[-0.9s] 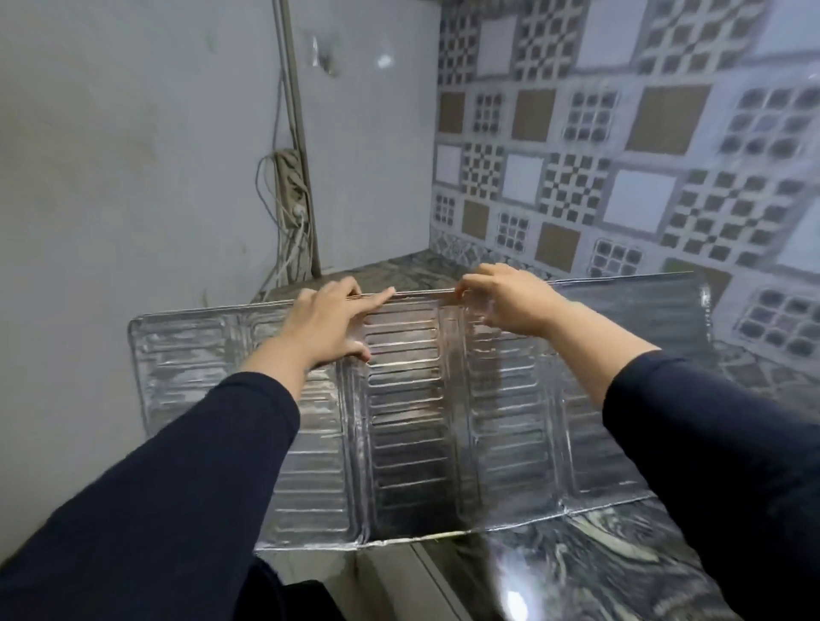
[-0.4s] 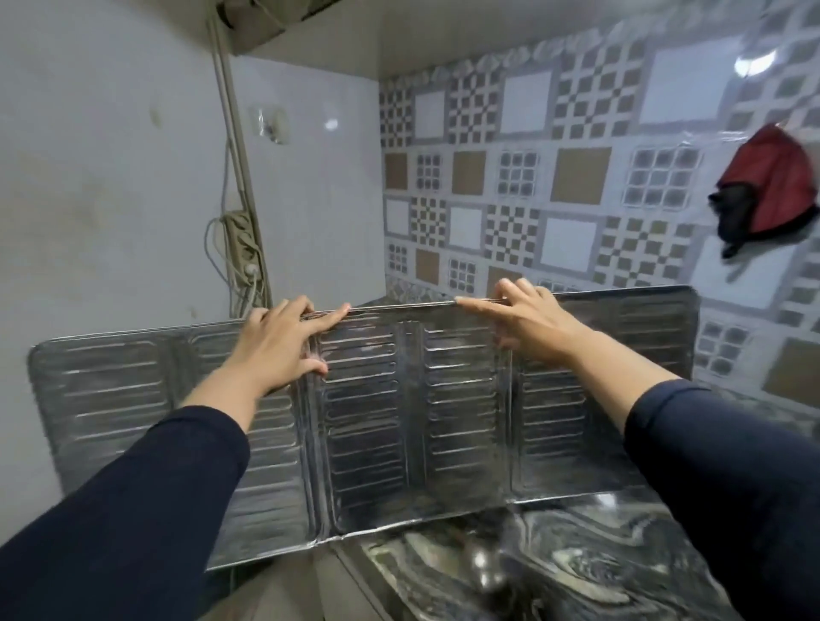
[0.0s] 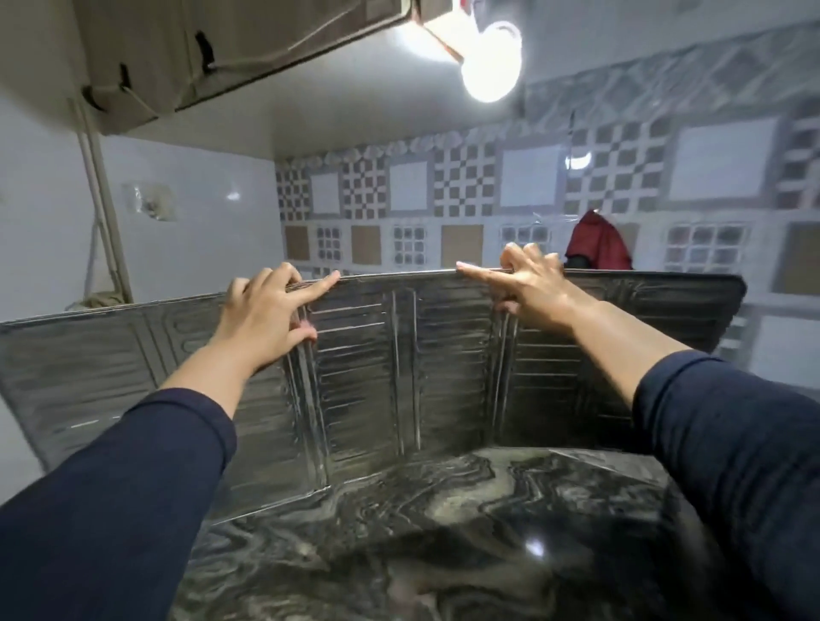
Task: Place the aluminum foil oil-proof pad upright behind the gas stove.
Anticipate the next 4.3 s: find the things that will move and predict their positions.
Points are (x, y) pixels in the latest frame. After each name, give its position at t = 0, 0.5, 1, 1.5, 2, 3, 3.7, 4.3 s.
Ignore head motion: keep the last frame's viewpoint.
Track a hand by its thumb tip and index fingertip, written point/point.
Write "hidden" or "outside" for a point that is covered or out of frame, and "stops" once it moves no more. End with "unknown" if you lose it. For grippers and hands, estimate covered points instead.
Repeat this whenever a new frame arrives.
folding aluminum foil splatter guard: (407, 369) (630, 316) (795, 373) (810, 425) (797, 424) outside outside (812, 427)
left hand: (317, 327)/(336, 266) (537, 277)/(560, 220) (691, 333)/(720, 289) (718, 367)/(744, 333) (639, 338)/(670, 331) (727, 356)/(718, 350) (724, 356)/(723, 354) (716, 352)/(708, 344)
right hand: (499, 294)/(464, 251) (737, 244)/(704, 196) outside outside outside/(792, 344) outside/(797, 344) outside/(774, 348) (787, 360)/(759, 344)

